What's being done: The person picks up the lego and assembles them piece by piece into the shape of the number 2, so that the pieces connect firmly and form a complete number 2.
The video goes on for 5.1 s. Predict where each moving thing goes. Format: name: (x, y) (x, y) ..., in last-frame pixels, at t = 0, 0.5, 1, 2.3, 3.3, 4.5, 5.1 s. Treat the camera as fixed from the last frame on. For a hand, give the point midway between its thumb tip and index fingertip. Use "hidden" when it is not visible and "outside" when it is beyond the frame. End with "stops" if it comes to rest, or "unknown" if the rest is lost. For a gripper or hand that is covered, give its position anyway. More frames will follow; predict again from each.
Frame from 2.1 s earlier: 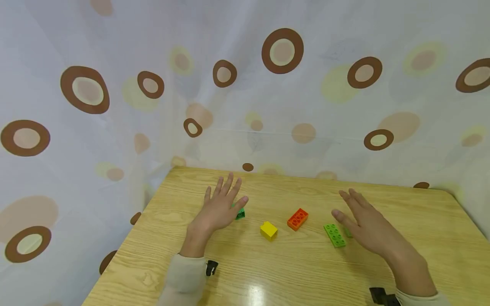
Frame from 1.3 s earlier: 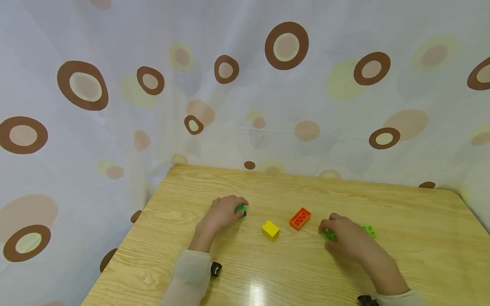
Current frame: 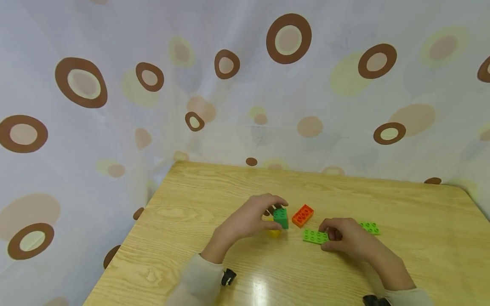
dark green square brick: (281, 218) (303, 235) (304, 233) (305, 236) stops
orange rectangular brick: (302, 216) (302, 216) (302, 216) (302, 216) (302, 216) (331, 220) (331, 220)
left hand: (289, 215) (310, 232) (311, 231) (312, 236) (264, 214) (286, 216) (287, 214)
right hand: (321, 237) (317, 240) (316, 240) (319, 241) (309, 208) (330, 206) (339, 209)

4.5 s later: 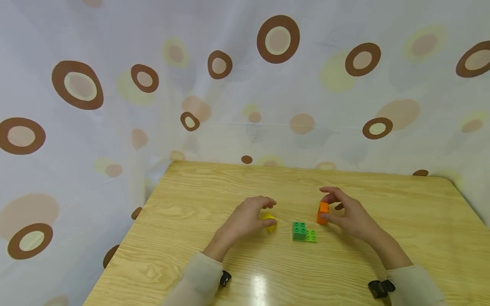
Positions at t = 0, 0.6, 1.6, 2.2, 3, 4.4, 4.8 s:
orange rectangular brick: (323, 213) (323, 213) (325, 212) (315, 212) (307, 224) stops
left hand: (280, 211) (281, 209) (278, 204) (280, 207) (296, 225) stops
right hand: (322, 200) (331, 203) (325, 208) (313, 212) (301, 221) (298, 223) (298, 223)

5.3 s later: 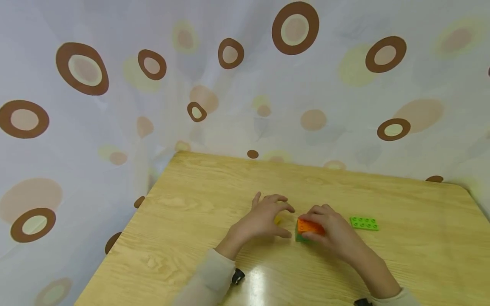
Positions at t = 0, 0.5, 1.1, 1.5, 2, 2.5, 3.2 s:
yellow square brick: (276, 220) (272, 219) (276, 215) (278, 217) (278, 213) (280, 218) (285, 245)
left hand: (295, 220) (275, 217) (278, 213) (283, 214) (283, 209) (285, 216) (291, 244)
right hand: (303, 224) (309, 219) (322, 209) stops

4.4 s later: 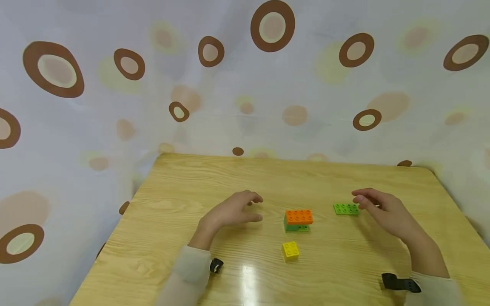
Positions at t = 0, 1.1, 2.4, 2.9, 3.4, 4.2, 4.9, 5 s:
yellow square brick: (290, 251) (290, 251) (290, 251) (290, 251) (289, 247) (290, 200) (284, 199) (283, 199)
light green flat plate: (347, 209) (343, 208) (334, 201) stops
left hand: (268, 207) (276, 209) (274, 206) (273, 206) (275, 207) (270, 192) stops
right hand: (356, 196) (351, 205) (304, 228) (291, 241) (290, 243) (292, 198) (285, 197) (285, 197)

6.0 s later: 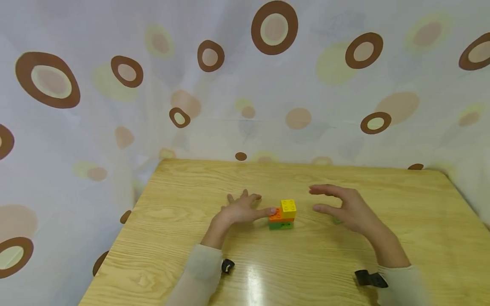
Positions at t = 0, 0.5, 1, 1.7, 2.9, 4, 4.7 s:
light green flat plate: (339, 219) (339, 219) (348, 216) (339, 200) (280, 204) (277, 201) (278, 205)
right hand: (314, 197) (351, 204) (346, 209) (339, 198) (287, 200) stops

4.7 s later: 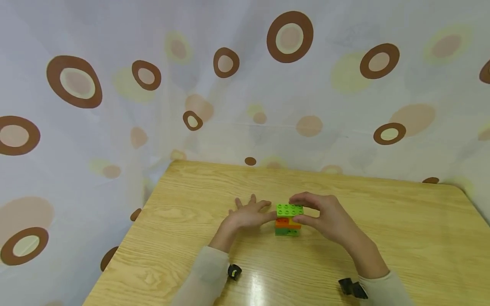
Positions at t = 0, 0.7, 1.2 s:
dark green square brick: (281, 231) (289, 240) (288, 243)
light green flat plate: (288, 233) (296, 249) (294, 253)

